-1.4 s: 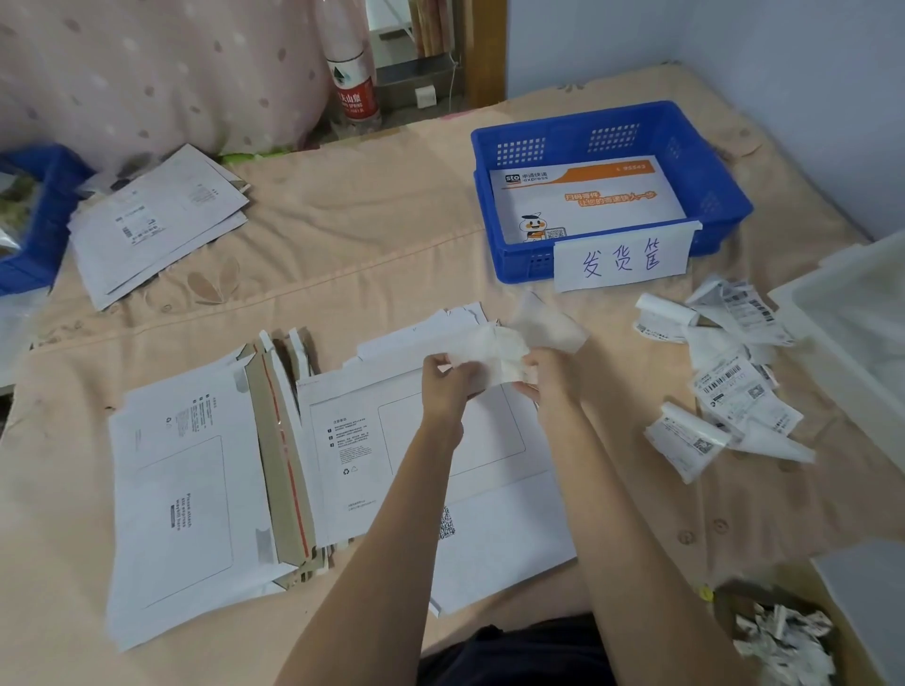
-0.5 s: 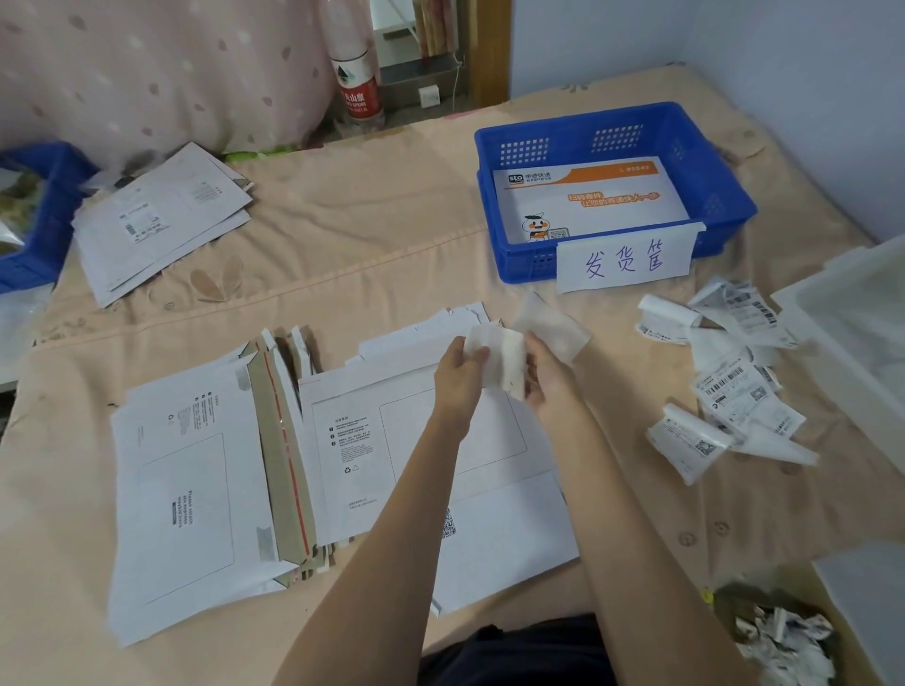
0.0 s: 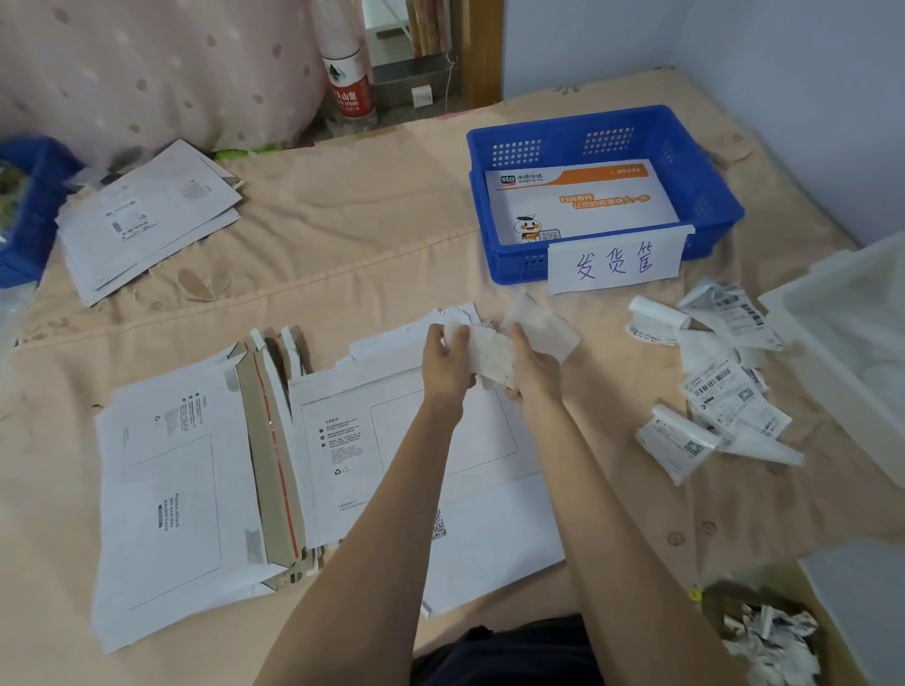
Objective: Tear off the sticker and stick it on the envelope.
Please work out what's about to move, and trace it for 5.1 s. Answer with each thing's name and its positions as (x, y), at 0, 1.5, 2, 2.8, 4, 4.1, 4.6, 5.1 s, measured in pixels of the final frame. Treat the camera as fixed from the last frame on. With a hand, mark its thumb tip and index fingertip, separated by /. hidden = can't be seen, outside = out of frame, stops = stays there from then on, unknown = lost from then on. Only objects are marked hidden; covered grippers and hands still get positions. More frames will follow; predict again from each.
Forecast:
barcode shipping sticker: (492, 356) (509, 364) (581, 339) (571, 342) (472, 402) (463, 408) (439, 407) (438, 407)
translucent sticker backing paper: (472, 347) (451, 364) (442, 349) (524, 319) (589, 348) stops
left hand: (461, 330)/(460, 345) (411, 362)/(402, 369) (390, 366)/(390, 369) (506, 323)/(521, 304) (458, 393)/(448, 402) (445, 398)/(436, 408) (414, 393)/(412, 407) (411, 395)/(410, 408)
right hand: (514, 323)/(503, 348) (521, 348)/(548, 351) (589, 332)/(596, 337) (586, 322)/(595, 317) (484, 378)/(487, 390) (472, 386)/(474, 398) (451, 385)/(459, 394) (452, 380)/(458, 392)

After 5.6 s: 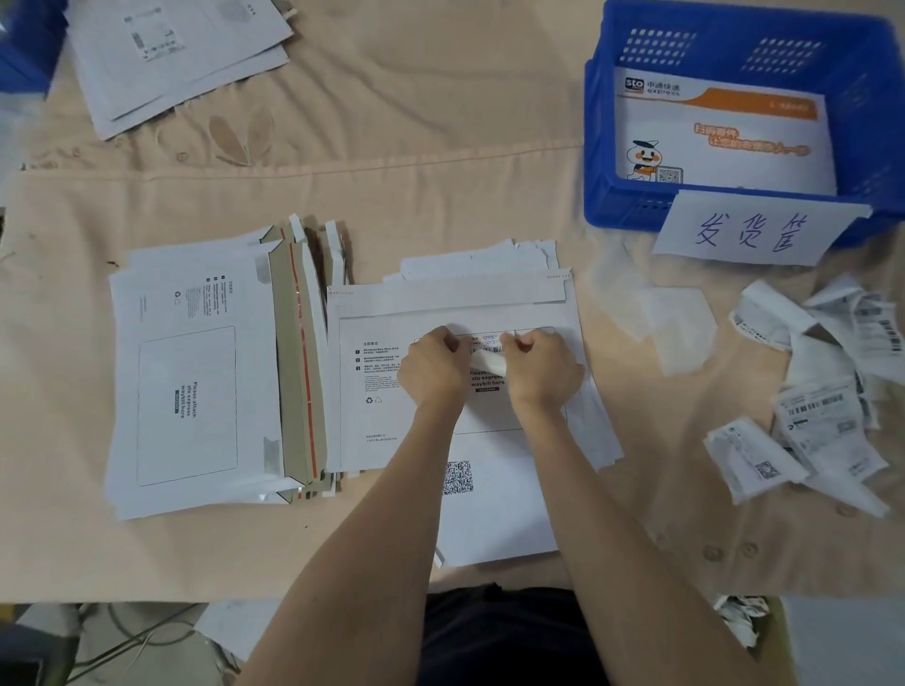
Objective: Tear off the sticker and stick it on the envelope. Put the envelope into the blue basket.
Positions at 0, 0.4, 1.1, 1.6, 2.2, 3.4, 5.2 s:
barcode shipping sticker: (488, 355) (485, 356) (489, 356) (490, 362) (492, 380) (495, 389) (536, 372)
white and orange express envelope: (455, 371) (455, 371) (455, 371) (455, 371) (455, 371) (455, 371) (523, 338)
left hand: (462, 336)/(458, 348) (468, 336)/(455, 349) (463, 340)/(448, 349) (471, 349)/(470, 382) (478, 396)/(477, 383) (472, 445)/(466, 350) (545, 176)/(546, 223)
right hand: (515, 328)/(515, 345) (488, 336)/(528, 352) (510, 346)/(525, 360) (487, 374)/(500, 388) (491, 423)/(489, 418) (520, 445)/(519, 350) unknown

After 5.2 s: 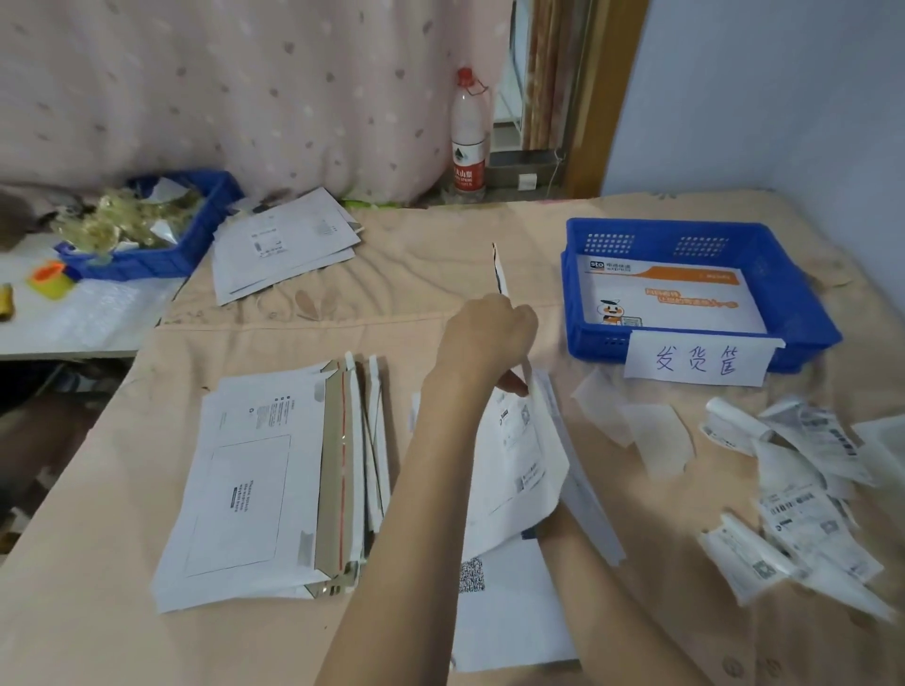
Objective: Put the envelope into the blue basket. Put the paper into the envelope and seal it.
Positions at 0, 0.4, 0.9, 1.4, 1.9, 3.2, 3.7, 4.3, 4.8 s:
white and orange express envelope: (512, 417) (515, 360) (517, 397) (530, 430) (595, 426) (659, 301) (668, 301) stops
left hand: (512, 312)/(515, 337) (498, 284)/(506, 300) (459, 346)/(443, 349) (444, 407)/(426, 408) (503, 377)/(483, 378) (615, 284)/(588, 255) (639, 284)/(623, 284) (510, 327)/(516, 330) (308, 421)/(315, 416)

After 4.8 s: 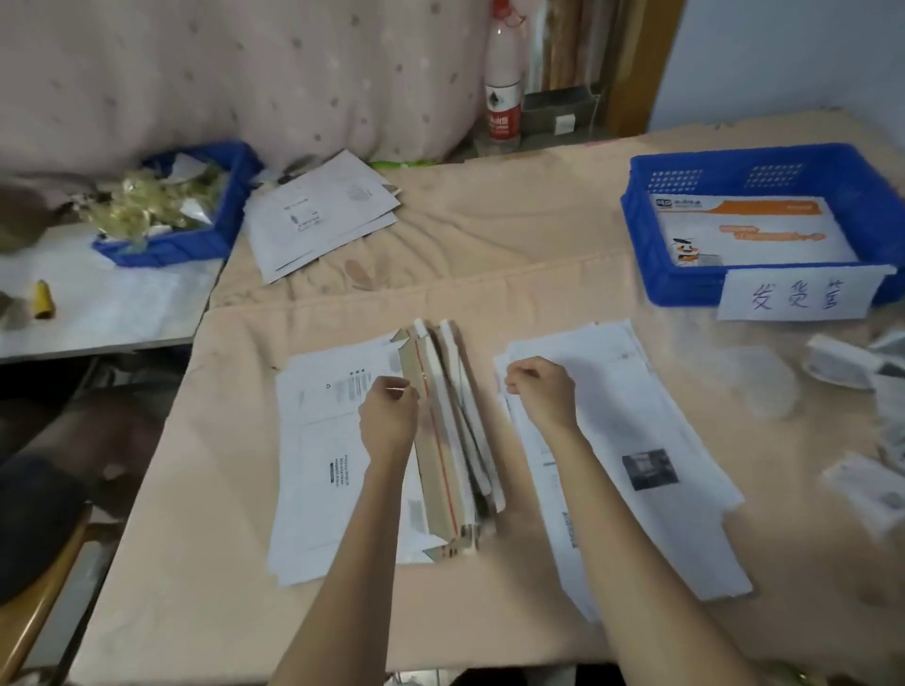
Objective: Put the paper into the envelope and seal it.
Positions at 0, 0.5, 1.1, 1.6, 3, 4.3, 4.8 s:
white and orange express envelope: (356, 455) (377, 450) (393, 448) (389, 446) (425, 407) (427, 424) (422, 415)
left hand: (405, 393)/(411, 387) (429, 465)/(385, 442) (432, 446)/(377, 414) (418, 407)/(398, 401) (432, 389)/(437, 338) (448, 362)/(457, 327) (431, 357)/(446, 325)
right hand: (518, 374)/(506, 375) (452, 444)/(456, 433) (436, 431)/(447, 424) (422, 428)/(414, 421) (494, 406)/(506, 368) (463, 314)/(427, 324) (447, 365)/(434, 371)

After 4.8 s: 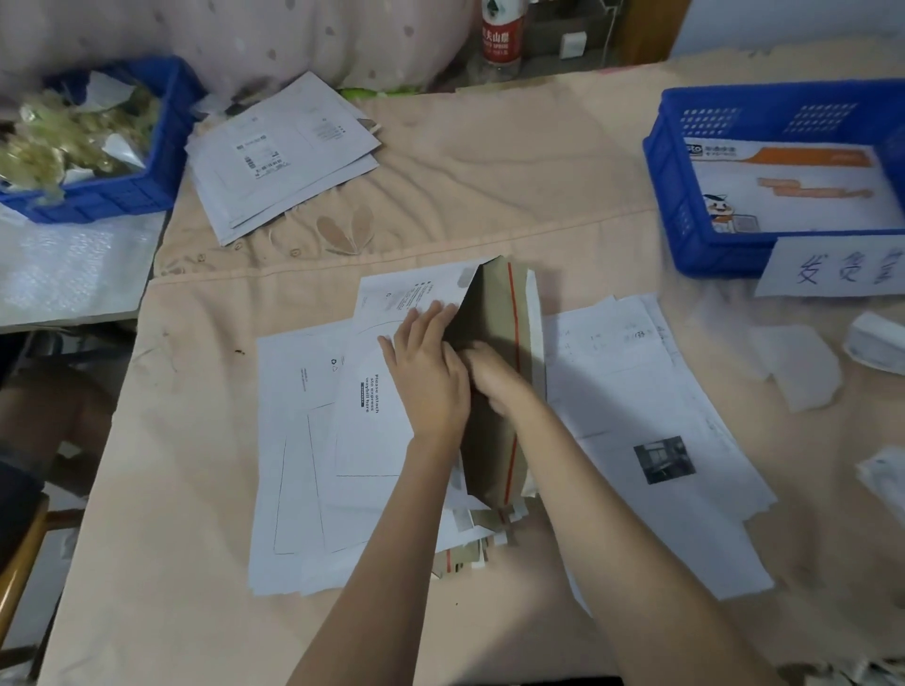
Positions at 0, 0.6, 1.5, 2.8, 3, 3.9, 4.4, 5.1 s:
white and orange express envelope: (413, 389) (470, 427) (437, 409) (409, 418) (410, 415) (436, 411) (441, 409) (454, 402)
printed sheet with photo and QR code: (639, 446) (639, 446) (617, 427) (552, 396) (543, 407) (502, 393) hidden hidden
left hand: (434, 349)/(452, 307) (507, 389)/(523, 352) (455, 364)/(471, 328) (455, 378)/(464, 330) (455, 374)/(463, 326) (460, 364)/(469, 314) (466, 363)/(475, 315) (487, 350)/(485, 324)
right hand: (452, 354)/(435, 360) (622, 418)/(693, 401) (700, 367)/(707, 349) (633, 312)/(642, 302) (594, 350)/(610, 333) (523, 402)/(529, 410) (513, 402)/(507, 404) (541, 383)/(530, 364)

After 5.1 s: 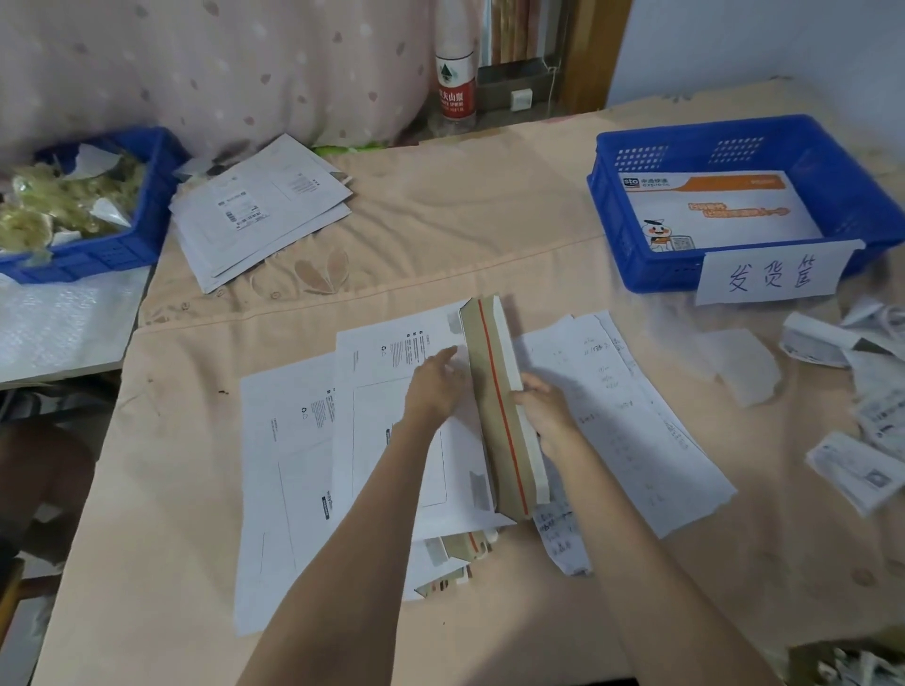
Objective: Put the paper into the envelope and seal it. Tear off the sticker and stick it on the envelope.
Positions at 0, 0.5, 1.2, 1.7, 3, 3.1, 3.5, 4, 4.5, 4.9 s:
white and orange express envelope: (428, 421) (417, 386) (454, 388) (487, 440) (526, 452) (524, 451) (512, 454) (520, 457) (515, 465) (514, 457)
left hand: (456, 370)/(454, 348) (427, 296)/(374, 247) (372, 334)/(350, 364) (414, 393)/(386, 410) (407, 403)/(413, 420) (407, 402)/(406, 416) (421, 408)/(384, 385) (575, 407)/(581, 377) (570, 420)/(577, 377) (602, 363)/(597, 360)
right hand: (509, 397)/(496, 380) (507, 347)/(492, 331) (543, 366)/(557, 363) (569, 384)/(586, 349) (436, 423)/(418, 393) (440, 425)/(419, 393) (488, 400)/(473, 370) (582, 408)/(590, 387) (586, 413)/(593, 378) (681, 405)/(683, 378)

